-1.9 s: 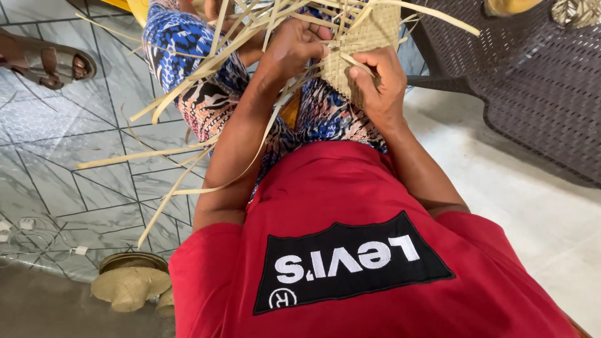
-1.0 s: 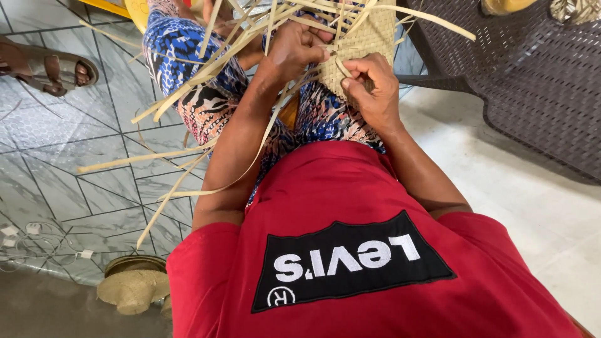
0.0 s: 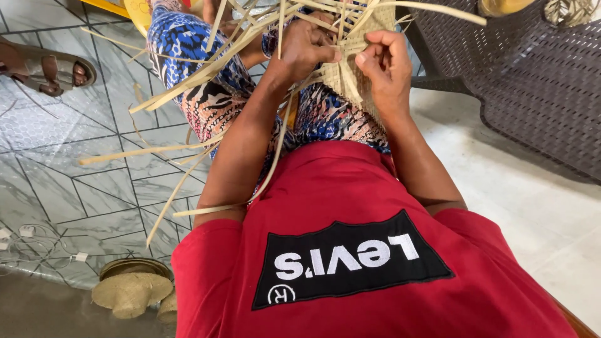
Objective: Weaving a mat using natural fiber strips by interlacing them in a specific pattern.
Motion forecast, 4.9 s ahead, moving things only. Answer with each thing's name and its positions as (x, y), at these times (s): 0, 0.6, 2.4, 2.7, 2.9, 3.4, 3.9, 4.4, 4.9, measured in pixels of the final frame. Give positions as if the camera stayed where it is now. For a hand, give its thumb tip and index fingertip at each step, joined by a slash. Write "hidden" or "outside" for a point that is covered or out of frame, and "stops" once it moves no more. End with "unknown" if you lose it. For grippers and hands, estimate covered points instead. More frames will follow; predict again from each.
woven straw mat with loose fiber strips: (362, 42) (365, 38) (366, 37) (359, 36) (363, 32) (363, 46) (363, 63) (368, 62) (367, 58)
left hand: (342, 55)/(338, 43) (337, 50)/(315, 52) (36, 204)/(88, 229) (322, 102)/(309, 75) (329, 53)/(315, 51) (337, 52)/(334, 49) (345, 54)/(335, 44) (340, 47)/(331, 48) (340, 45)/(334, 43)
right hand: (359, 55)/(367, 42) (356, 57)/(357, 62) (350, 59)/(349, 58) (353, 53)/(351, 59) (356, 55)/(354, 53) (353, 47)/(357, 46) (358, 34)/(365, 39) (423, 67)/(435, 59) (429, 59)/(426, 60)

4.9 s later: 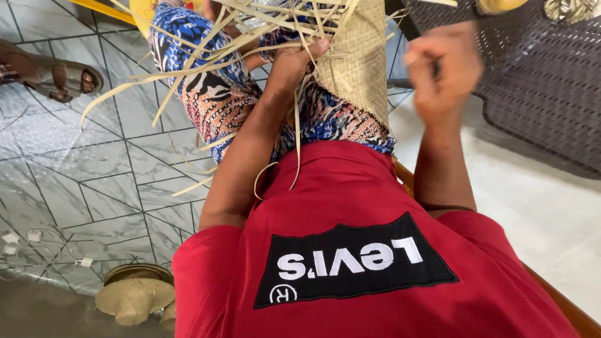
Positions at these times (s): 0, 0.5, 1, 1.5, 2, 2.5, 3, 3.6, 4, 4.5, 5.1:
woven straw mat with loose fiber strips: (359, 54) (351, 35) (354, 32) (356, 30) (353, 32) (352, 31) (359, 35) (361, 32) (354, 64) (342, 66) (337, 64)
left hand: (330, 42)/(326, 41) (329, 64)/(328, 49) (332, 65)/(331, 52) (329, 53)/(322, 46) (329, 48)/(325, 47) (330, 49)/(324, 50) (332, 65)/(328, 46) (323, 62)/(321, 37) (232, 95)/(223, 87) (234, 89)/(225, 86) (237, 88)/(228, 81)
right hand: (415, 50)/(413, 51) (342, 52)/(341, 51) (339, 57)/(344, 52) (330, 49)/(334, 47) (328, 54)/(339, 53) (332, 60)/(344, 57) (341, 72)/(341, 85) (328, 106)/(330, 81) (287, 139)/(265, 117) (237, 107)/(231, 107) (265, 153)/(249, 118)

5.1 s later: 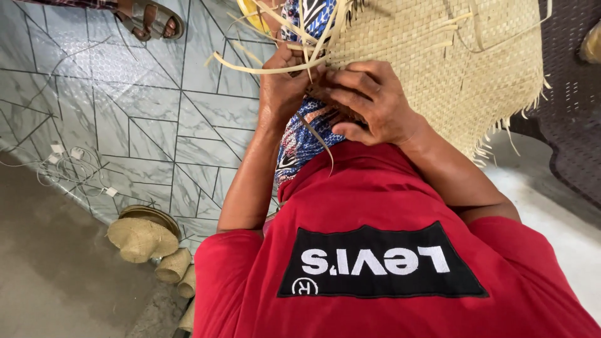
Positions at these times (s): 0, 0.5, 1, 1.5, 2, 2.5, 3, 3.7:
left hand: (324, 63)/(317, 54) (320, 64)/(311, 58) (282, 61)/(261, 59) (307, 68)/(299, 62) (303, 77)/(295, 67) (308, 74)/(299, 70) (317, 64)/(319, 69) (315, 56)/(310, 64)
right hand: (336, 130)/(330, 93) (348, 59)/(346, 59) (344, 54)/(339, 54) (334, 56)/(334, 54) (329, 59)/(330, 58) (330, 67)/(324, 77) (321, 61)/(323, 40) (319, 45)/(330, 60)

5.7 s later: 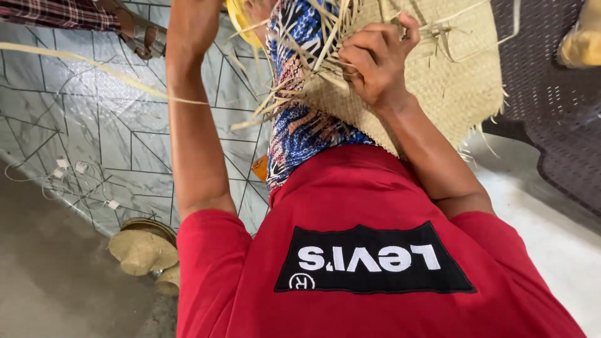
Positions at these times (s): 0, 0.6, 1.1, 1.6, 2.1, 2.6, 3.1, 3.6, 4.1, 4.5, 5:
woven straw mat with loose fiber strips: (427, 68) (418, 69) (418, 63) (420, 66) (418, 70) (414, 68) (415, 62) (414, 58) (412, 62) (415, 65) (417, 68)
left hand: outside (266, 90)/(270, 91) (315, 79)/(308, 77) (315, 77)/(314, 74) (311, 74)/(312, 78) (307, 74)/(306, 72) (307, 73)/(304, 72) (299, 80)/(309, 71) (310, 71)/(309, 70) (312, 70)/(309, 77) (313, 75)/(311, 81)
right hand: (343, 50)/(343, 54) (330, 74)/(336, 63) (352, 80)/(342, 76) (339, 67)/(340, 73) (327, 76)/(328, 71) (328, 77)/(330, 66) (320, 87)/(317, 86) (317, 70)/(309, 64) (321, 75)/(325, 77) (322, 86)/(318, 91) (329, 67)/(327, 70)

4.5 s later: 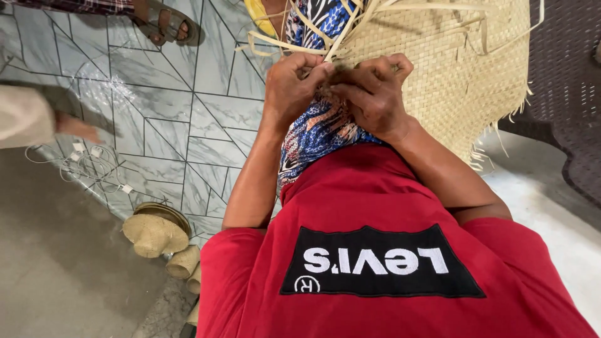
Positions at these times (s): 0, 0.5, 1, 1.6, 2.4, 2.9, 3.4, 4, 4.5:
woven straw mat with loose fiber strips: (439, 64) (441, 67) (444, 68) (445, 68) (439, 71) (434, 73) (433, 72) (437, 72) (445, 76)
left hand: (328, 65)/(324, 73) (329, 71)/(326, 77) (339, 70)/(333, 81) (337, 82)/(331, 82) (318, 66)/(300, 92) (321, 73)/(320, 78) (313, 70)/(317, 84) (321, 72)/(319, 82) (330, 83)/(326, 90)
right hand: (339, 84)/(334, 88) (347, 64)/(345, 68) (345, 85)/(341, 86) (355, 71)/(356, 77) (338, 58)/(344, 70) (337, 68)/(349, 69) (349, 66)/(352, 70) (349, 64)/(343, 67) (348, 86)/(343, 85)

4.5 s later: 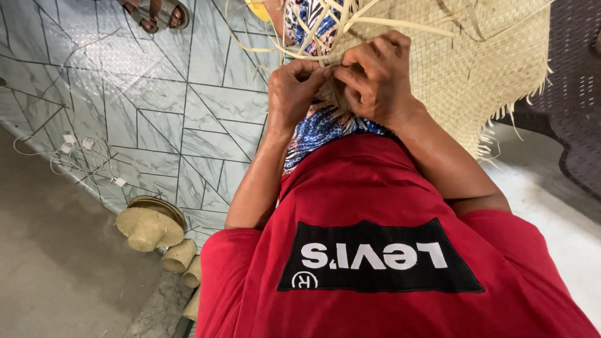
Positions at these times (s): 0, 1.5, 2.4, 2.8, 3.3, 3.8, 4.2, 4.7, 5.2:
woven straw mat with loose fiber strips: (446, 61) (430, 55) (433, 55) (437, 57) (433, 59) (437, 59) (437, 59) (428, 56) (425, 57)
left hand: (329, 69)/(324, 78) (314, 67)/(308, 60) (317, 65)/(307, 59) (269, 60)/(268, 64) (302, 75)/(302, 64) (313, 69)/(310, 69) (314, 71)/(314, 74) (315, 77)/(319, 75) (309, 69)/(312, 71)
right hand: (347, 73)/(341, 71) (326, 59)/(326, 63) (329, 64)/(331, 69) (314, 63)/(323, 59) (322, 64)/(321, 61) (342, 63)/(342, 65) (340, 67)/(344, 62) (319, 90)/(340, 89) (329, 84)/(338, 85)

